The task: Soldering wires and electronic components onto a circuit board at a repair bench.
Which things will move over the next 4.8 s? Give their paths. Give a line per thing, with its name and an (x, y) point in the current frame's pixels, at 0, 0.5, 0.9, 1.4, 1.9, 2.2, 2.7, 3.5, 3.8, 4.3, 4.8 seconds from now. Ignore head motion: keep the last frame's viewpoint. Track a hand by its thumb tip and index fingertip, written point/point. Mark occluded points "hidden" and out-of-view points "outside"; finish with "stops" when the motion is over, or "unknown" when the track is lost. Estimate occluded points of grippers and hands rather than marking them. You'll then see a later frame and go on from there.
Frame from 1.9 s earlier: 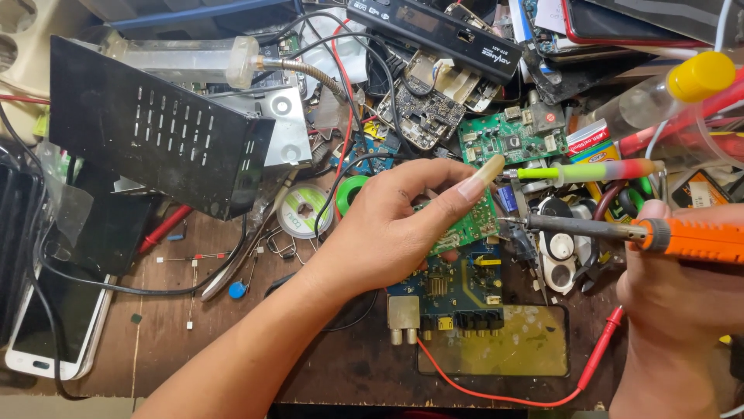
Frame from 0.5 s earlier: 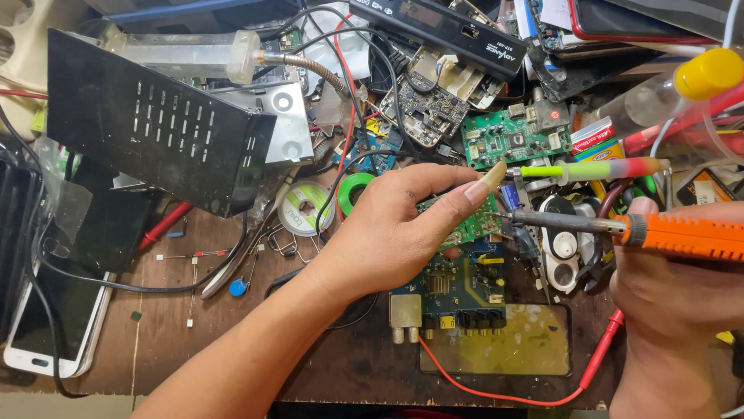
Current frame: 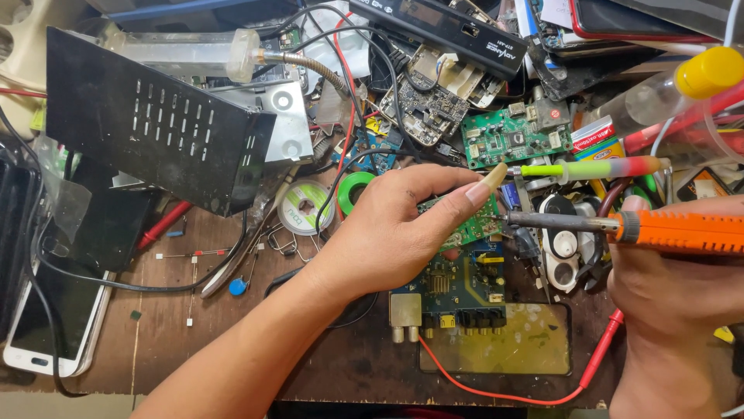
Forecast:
orange soldering gun: (660, 229) (665, 230) (662, 230) (661, 231) (663, 234) (664, 233) (679, 232) (667, 229) stops
left hand: (484, 191)/(495, 192) (485, 192)/(495, 190) (482, 193)/(490, 191) (481, 192)/(489, 194) (479, 196)/(489, 199) (481, 195)/(494, 199) (478, 188)/(489, 189) (482, 191)/(495, 197) (483, 192)/(497, 198) (481, 191)/(493, 204) (473, 193)/(487, 215)
right hand: (628, 192)/(672, 266) (631, 189)/(666, 259) (628, 189)/(665, 249) (627, 193)/(668, 264) (630, 194)/(666, 250) (633, 201)/(662, 234) (649, 201)/(669, 245) (631, 190)/(668, 236) (626, 189)/(669, 247) stops

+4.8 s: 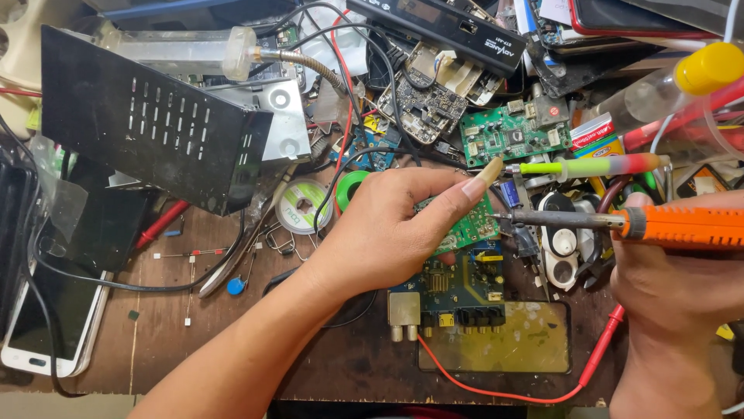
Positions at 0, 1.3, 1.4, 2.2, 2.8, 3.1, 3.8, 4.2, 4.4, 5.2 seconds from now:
orange soldering gun: (667, 225) (659, 233) (659, 232) (661, 231) (658, 230) (661, 229) (726, 233) (723, 236) (724, 236) (731, 233)
small green circuit board: (464, 222) (465, 219) (465, 220) (464, 222) (465, 224) (465, 225) (444, 200) (432, 196) (451, 206) (428, 191)
left hand: (474, 189)/(487, 211) (480, 192)/(489, 194) (480, 191)/(490, 195) (478, 189)/(489, 202) (476, 193)/(487, 202) (478, 196)/(487, 199) (446, 153)/(488, 168) (440, 150)/(482, 169) (458, 159)/(487, 177) (434, 146)/(475, 153)
right hand: (631, 186)/(669, 241) (630, 202)/(658, 242) (622, 216)/(629, 202) (632, 194)/(663, 261) (626, 192)/(667, 257) (626, 202)/(657, 244) (686, 199)/(698, 200) (684, 199)/(691, 207) (692, 198)/(689, 230) (710, 198)/(699, 245)

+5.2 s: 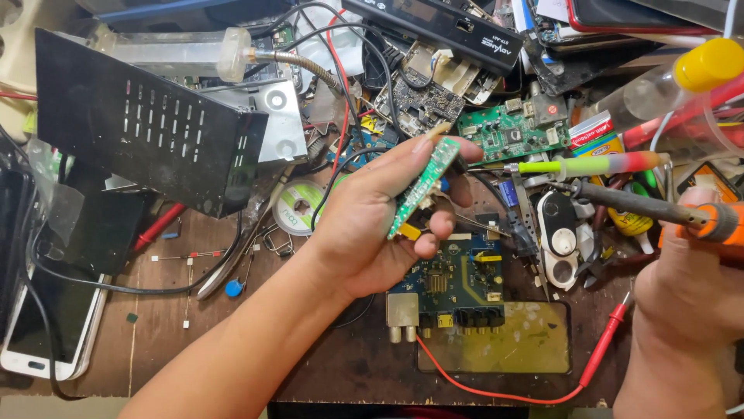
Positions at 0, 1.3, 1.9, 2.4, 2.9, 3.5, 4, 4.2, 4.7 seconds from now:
orange soldering gun: (730, 227) (712, 243) (665, 233) (659, 225) (663, 224) (666, 223) (664, 225) (702, 225) (713, 174)
small green circuit board: (424, 187) (457, 205) (468, 216) (469, 215) (472, 218) (475, 219) (475, 220) (474, 218) (445, 194)
left hand: (430, 142)/(471, 149) (466, 162)/(482, 170) (472, 185)/(479, 174) (474, 187)/(480, 175) (477, 190)/(484, 181) (478, 190)/(484, 181) (479, 192)/(486, 181) (477, 184)/(487, 182) (484, 225)/(493, 164)
right hand: (709, 192)/(698, 240) (688, 204)/(682, 221) (634, 214)/(645, 204) (630, 210)/(647, 208) (631, 187)/(674, 254) (631, 184)/(675, 236) (630, 187)/(673, 237) (657, 192)/(680, 236) (683, 196)/(687, 176)

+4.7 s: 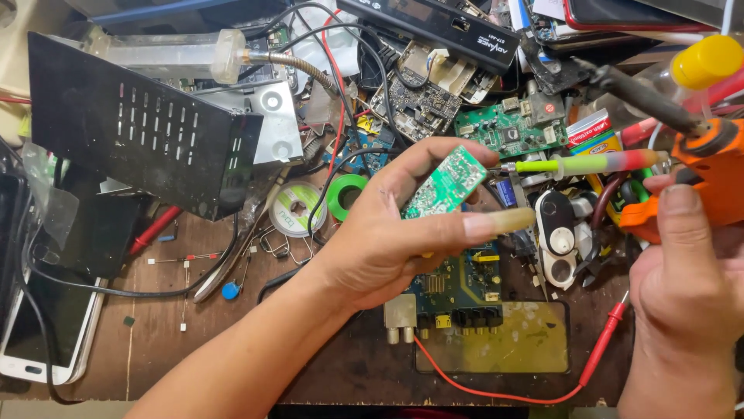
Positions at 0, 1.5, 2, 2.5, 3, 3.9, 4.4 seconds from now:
orange soldering gun: (711, 169) (573, 175) (593, 181) (606, 168) (700, 139) (661, 154) (608, 170)
small green circuit board: (442, 191) (494, 240) (497, 238) (499, 237) (493, 241) (456, 180) hidden
small black capacitor: hidden (502, 194) (507, 195) (512, 195) (581, 178) (554, 180) (522, 182)
left hand: (480, 222)/(490, 161) (514, 258)/(513, 232) (518, 259)/(523, 226) (521, 266)/(502, 243) (511, 276)/(517, 239) (461, 201)/(461, 139) (480, 198)/(482, 163)
right hand: (682, 192)/(685, 171) (501, 203)/(535, 170) (509, 201)/(554, 166) (521, 199)/(552, 165) (600, 175)/(632, 121) (572, 176)/(633, 127) (522, 189)/(571, 161)

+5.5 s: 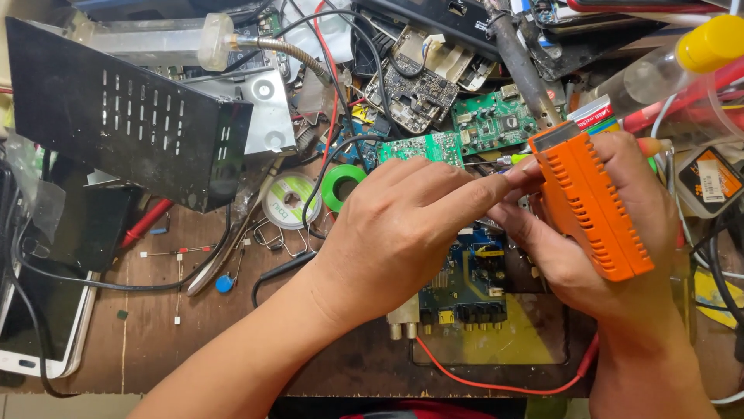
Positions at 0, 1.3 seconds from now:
orange soldering gun: (570, 170) (629, 155)
left hand: (464, 187)/(513, 176) (443, 248)/(450, 244)
right hand: (495, 202)/(551, 163) (525, 178)/(590, 150)

